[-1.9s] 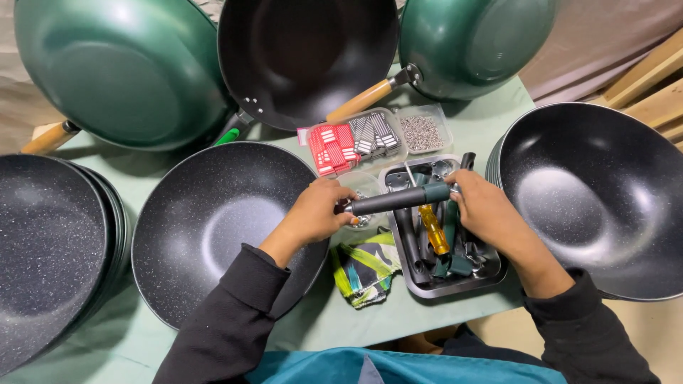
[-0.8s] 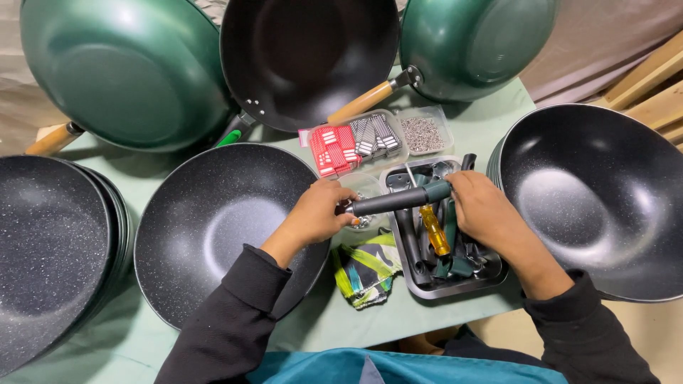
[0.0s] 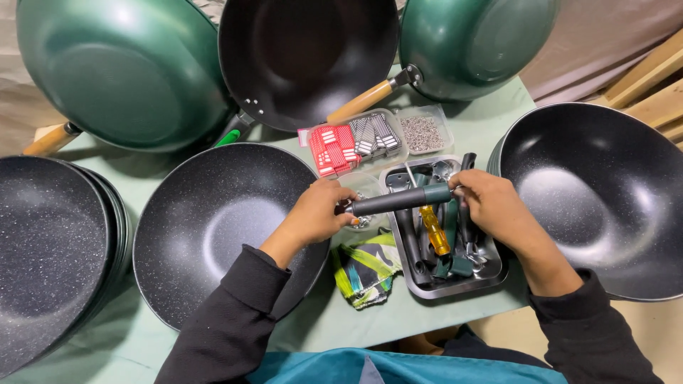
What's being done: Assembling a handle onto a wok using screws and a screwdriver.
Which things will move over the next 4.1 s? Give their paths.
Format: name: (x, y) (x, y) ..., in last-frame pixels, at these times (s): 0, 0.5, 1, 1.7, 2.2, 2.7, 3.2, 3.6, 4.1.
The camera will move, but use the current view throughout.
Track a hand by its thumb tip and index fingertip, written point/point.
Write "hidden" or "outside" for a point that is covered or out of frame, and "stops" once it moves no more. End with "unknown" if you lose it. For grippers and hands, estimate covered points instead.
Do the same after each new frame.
right hand: (457, 189)/(449, 192) (453, 187)/(449, 185) (455, 182)/(449, 184) (452, 202)/(449, 183) (454, 193)/(450, 182) (457, 195)/(452, 181) (456, 196)/(449, 181) (456, 192)/(450, 189) (457, 193)/(445, 175)

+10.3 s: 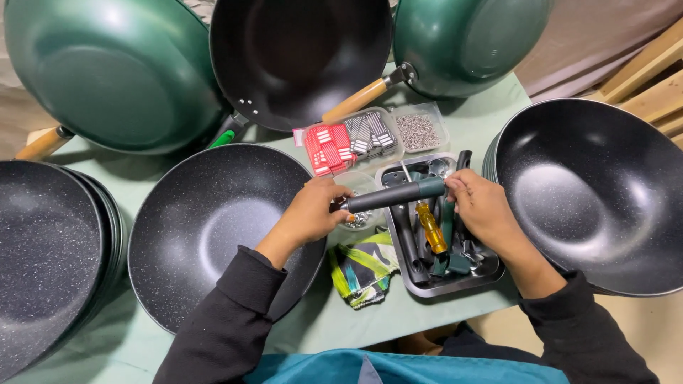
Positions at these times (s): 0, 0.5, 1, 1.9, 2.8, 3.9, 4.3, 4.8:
right hand: (450, 178)/(445, 188) (452, 199)/(452, 175) (448, 182)/(445, 174) (447, 178)/(441, 185) (448, 180)/(442, 175) (450, 174)/(445, 173) (446, 171)/(444, 181) (450, 185)/(451, 173)

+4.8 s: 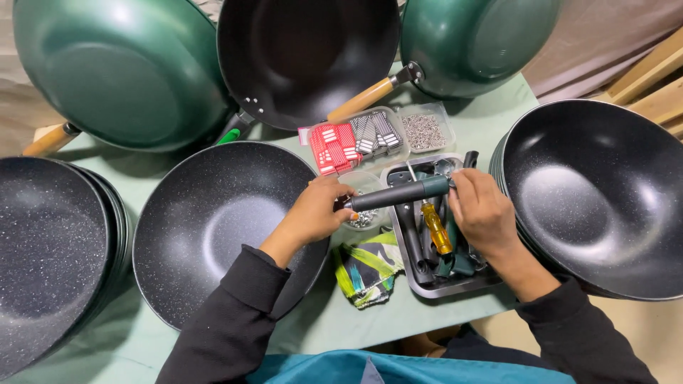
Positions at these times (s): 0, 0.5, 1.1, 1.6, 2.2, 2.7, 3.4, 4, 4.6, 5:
left hand: (355, 215)/(353, 196) (354, 216)/(354, 198) (354, 218)/(353, 198) (354, 217)/(354, 199) (353, 213)/(351, 194) (353, 214)/(352, 195) (351, 218)/(352, 194) (358, 174)/(355, 170) (406, 134)/(405, 131) (408, 141)/(405, 138)
right hand: (454, 186)/(455, 174) (449, 187)/(455, 180) (451, 189)/(461, 190) (451, 191)/(460, 191) (460, 194)/(455, 169) (458, 183)/(451, 175) (466, 185)/(454, 173) (425, 122)/(424, 120) (413, 125)/(414, 128) (411, 127)/(415, 127)

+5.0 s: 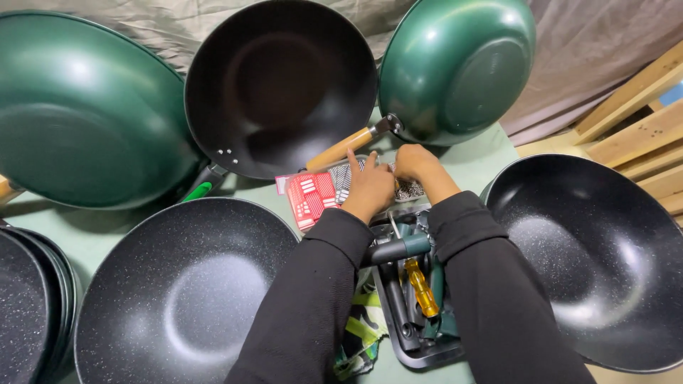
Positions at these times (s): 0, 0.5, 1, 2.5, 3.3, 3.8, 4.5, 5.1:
small metal ball chain: (399, 179) (410, 164) (401, 146) (405, 168) (351, 145) hidden hidden hidden
left hand: (393, 187)/(390, 183) (398, 162)/(403, 148) (402, 157)/(401, 149) (399, 169)/(398, 159) (346, 143)/(352, 139) (324, 177)/(326, 177) (329, 177)/(325, 179) (329, 189)/(333, 154)
right hand: (396, 172)/(400, 171) (411, 152)/(410, 155) (401, 134)/(401, 131) (409, 158)/(413, 167) (352, 144)/(354, 132) (323, 176)/(334, 178) (334, 171)/(342, 176) (334, 168)/(340, 167)

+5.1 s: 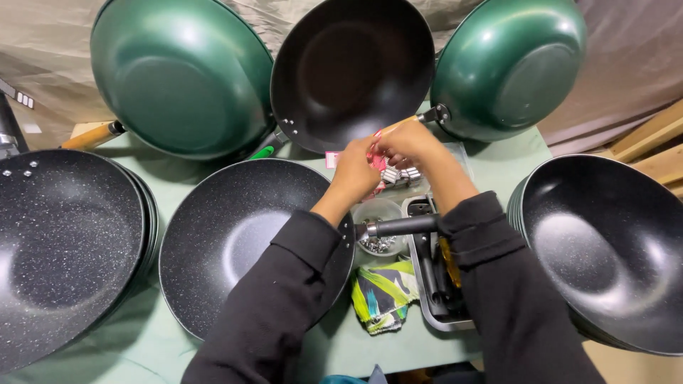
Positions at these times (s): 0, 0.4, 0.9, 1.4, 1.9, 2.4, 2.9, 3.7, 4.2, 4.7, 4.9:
gray and green wok handle: (410, 225) (410, 225) (411, 229) (425, 249) stops
small metal ball chain: hidden (404, 164) (400, 194) (410, 213) (448, 216) (470, 220) (484, 240) (480, 260) (482, 261) stops
red and white tag: (377, 155) (396, 171) (380, 192) (397, 193) (417, 209) (438, 217) (472, 230) (447, 276) (458, 282) (461, 286) (460, 288)
left hand: (369, 170)/(377, 138) (394, 170)/(401, 160) (387, 191)/(386, 187) (391, 200)/(404, 197) (442, 219)/(445, 207) (457, 225)/(461, 222) (466, 238)/(473, 243) (469, 271)/(472, 277) (481, 263)/(478, 268) (484, 265)/(484, 270) (483, 266)/(485, 273)
right hand: (376, 152)/(381, 152) (398, 167)/(403, 173) (405, 217)/(405, 211) (426, 225)/(419, 220) (455, 212)/(449, 208) (482, 214)/(478, 212) (499, 243)/(492, 246) (491, 250)/(493, 251) (491, 253)/(493, 254) (493, 260)/(490, 258) (497, 261)/(491, 256)

